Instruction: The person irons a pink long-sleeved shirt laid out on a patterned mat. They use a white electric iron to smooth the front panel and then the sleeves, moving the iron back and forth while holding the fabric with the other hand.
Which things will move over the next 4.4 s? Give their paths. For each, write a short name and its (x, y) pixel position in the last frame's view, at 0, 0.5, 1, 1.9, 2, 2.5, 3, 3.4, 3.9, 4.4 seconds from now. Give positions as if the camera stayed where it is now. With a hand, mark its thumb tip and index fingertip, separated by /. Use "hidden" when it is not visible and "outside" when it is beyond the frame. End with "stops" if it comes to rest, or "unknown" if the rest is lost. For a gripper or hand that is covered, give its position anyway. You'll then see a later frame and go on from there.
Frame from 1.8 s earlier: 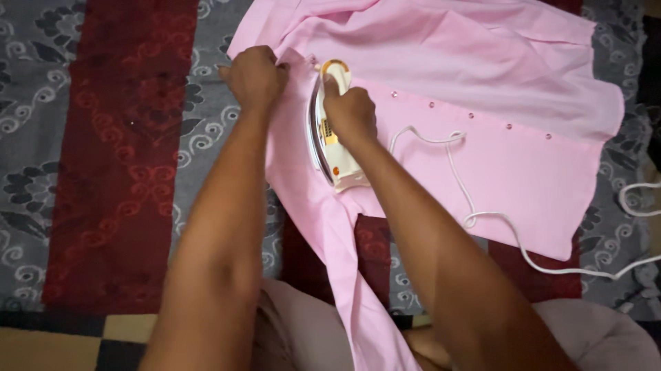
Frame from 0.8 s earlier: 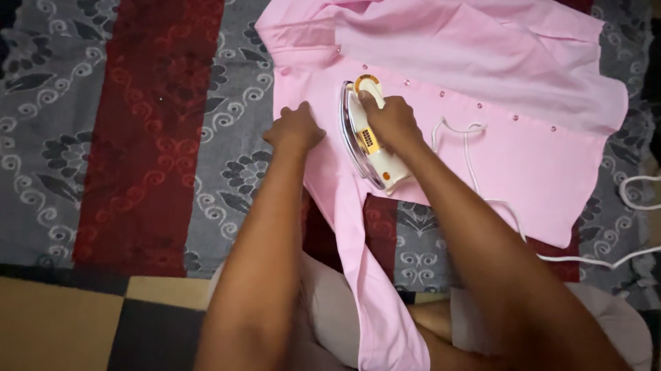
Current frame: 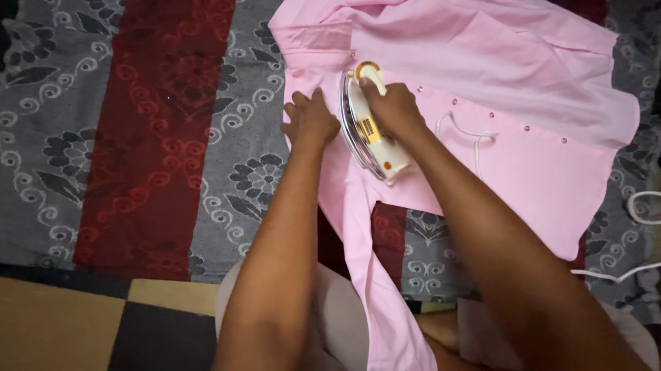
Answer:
white electric iron: (373, 124) (394, 143) (406, 145) (407, 125) (407, 123) (415, 158) (417, 134) (456, 202) (448, 164) (436, 147)
left hand: (328, 120)/(316, 90) (329, 114)/(299, 84) (340, 120)/(317, 84) (361, 126)/(346, 87) (361, 124)/(346, 87) (358, 120)/(338, 87) (338, 111)/(313, 79) (368, 123)/(341, 85) stops
right hand: (362, 78)/(375, 114) (387, 108)/(403, 118) (401, 115)/(417, 119) (407, 82)/(421, 103) (407, 79)/(419, 100) (412, 123)/(424, 136) (413, 98)/(424, 110) (457, 173)/(469, 175) (455, 128)/(462, 145) (443, 106)/(449, 124)

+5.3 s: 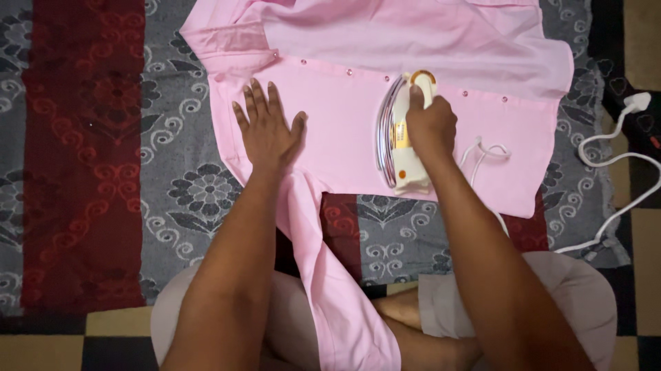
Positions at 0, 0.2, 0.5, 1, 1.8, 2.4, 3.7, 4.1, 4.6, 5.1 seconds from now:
white electric iron: (408, 133) (408, 157) (410, 142) (414, 148) (411, 164) (401, 125) (393, 151) (403, 155) (421, 126) (424, 167)
left hand: (304, 113)/(266, 81) (303, 112)/(266, 80) (302, 112)/(267, 81) (304, 113)/(270, 81) (301, 113)/(267, 80) (299, 111)/(264, 79) (298, 106)/(263, 72) (317, 157)/(285, 129) (317, 156)/(288, 128) (287, 160)/(236, 113)
right hand: (414, 87)/(423, 108) (413, 116)/(424, 135) (416, 97)/(426, 118) (413, 110)/(422, 130) (405, 147)/(421, 149) (396, 88)/(398, 109) (565, 112)/(575, 84) (406, 122)/(440, 99) (421, 88)/(447, 73) (416, 139)/(442, 110)

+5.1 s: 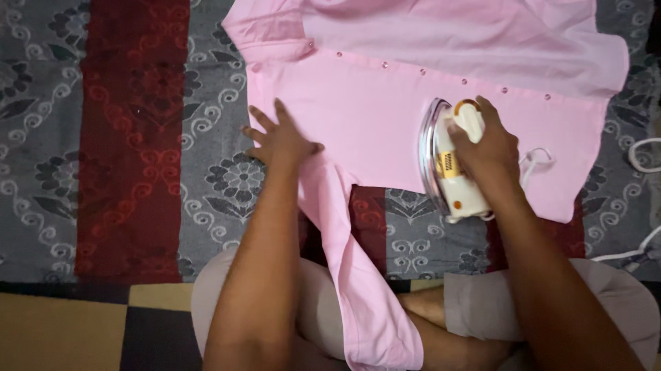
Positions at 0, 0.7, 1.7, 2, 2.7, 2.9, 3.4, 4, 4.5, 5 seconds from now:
white electric iron: (456, 160) (378, 152) (371, 151) (343, 127) (363, 117) (362, 122) (361, 122) (357, 121) (362, 121) (436, 157)
left hand: (320, 148)/(273, 100) (289, 106)/(244, 78) (270, 117)/(246, 102) (253, 124)/(247, 118) (256, 87)/(233, 76) (257, 83)/(234, 73) (255, 76)/(223, 71) (255, 75)/(223, 71) (260, 76)/(228, 74) (264, 79)/(235, 75)
right hand: (453, 130)/(481, 102) (356, 149)/(370, 115) (372, 152)/(376, 139) (344, 123)/(349, 111) (361, 112)/(368, 104) (354, 121)/(366, 91) (331, 109)/(340, 78) (314, 104)/(340, 69) (347, 118)/(363, 99) (441, 161)/(447, 149)

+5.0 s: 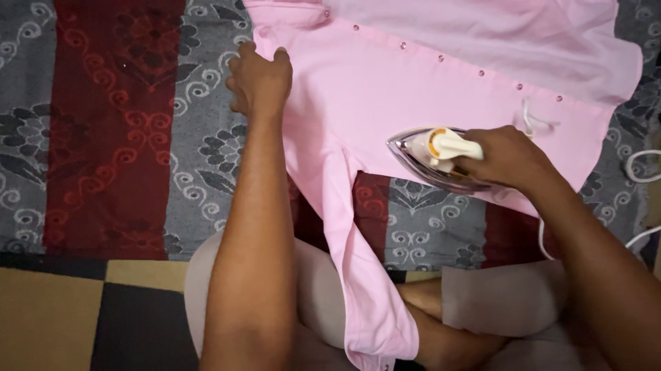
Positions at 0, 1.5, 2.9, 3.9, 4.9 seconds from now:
white electric iron: (448, 158) (527, 146) (332, 72) (312, 69) (340, 93)
left hand: (284, 53)/(250, 44) (383, 91)/(364, 41) (260, 45)/(237, 35) outside (250, 3)/outside
right hand: (460, 163)/(464, 151) (549, 171)/(551, 158) (330, 56)/(336, 48) (317, 59)/(319, 38) (342, 84)/(351, 76)

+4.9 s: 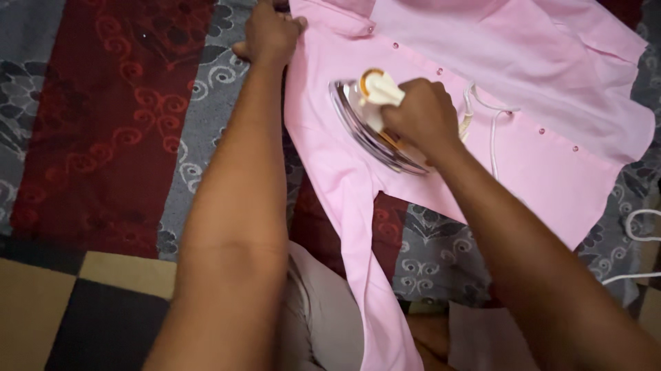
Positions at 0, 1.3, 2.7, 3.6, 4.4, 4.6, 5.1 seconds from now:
white electric iron: (383, 121) (384, 101) (440, 155) (497, 163) (516, 198) (529, 174) (522, 216)
left hand: (305, 22)/(289, 8) (302, 21)/(286, 10) (400, 88)/(386, 40) (424, 165)/(407, 114) (430, 135)/(411, 93) (430, 134)/(411, 91) (427, 127)/(404, 84)
right hand: (388, 112)/(395, 107) (389, 90)/(399, 91) (447, 138)/(444, 138) (515, 120)/(507, 142) (533, 163)/(534, 180) (552, 138)/(547, 157) (540, 183)/(537, 199)

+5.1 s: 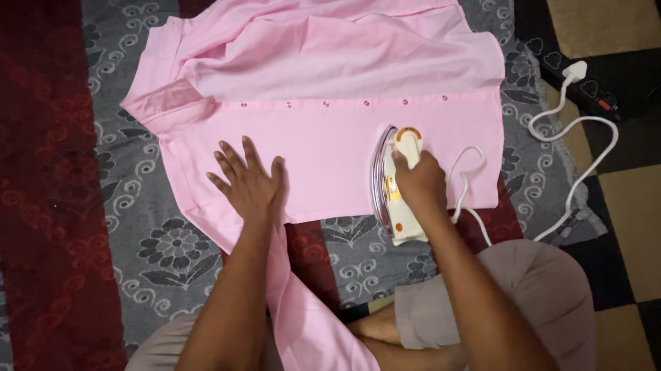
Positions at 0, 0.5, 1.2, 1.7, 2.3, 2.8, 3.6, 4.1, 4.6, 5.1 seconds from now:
white electric iron: (403, 185) (433, 158) (438, 175) (439, 172) (463, 165) (354, 198) (451, 183) (355, 203) (417, 191) (463, 198)
left hand: (280, 160)/(241, 138) (278, 157)/(237, 136) (280, 160)/(240, 138) (277, 162)/(241, 140) (279, 164)/(243, 141) (275, 168)/(239, 144) (267, 167)/(239, 142) (280, 216)/(259, 185) (272, 221)/(223, 188) (272, 228)/(224, 185)
right hand: (395, 152)/(413, 162) (431, 123)/(444, 136) (434, 144)/(449, 152) (429, 144)/(444, 152) (467, 169)/(468, 156) (351, 212)/(350, 197) (456, 194)/(455, 179) (348, 214)/(354, 196) (419, 200)/(424, 186) (474, 211)/(464, 187)

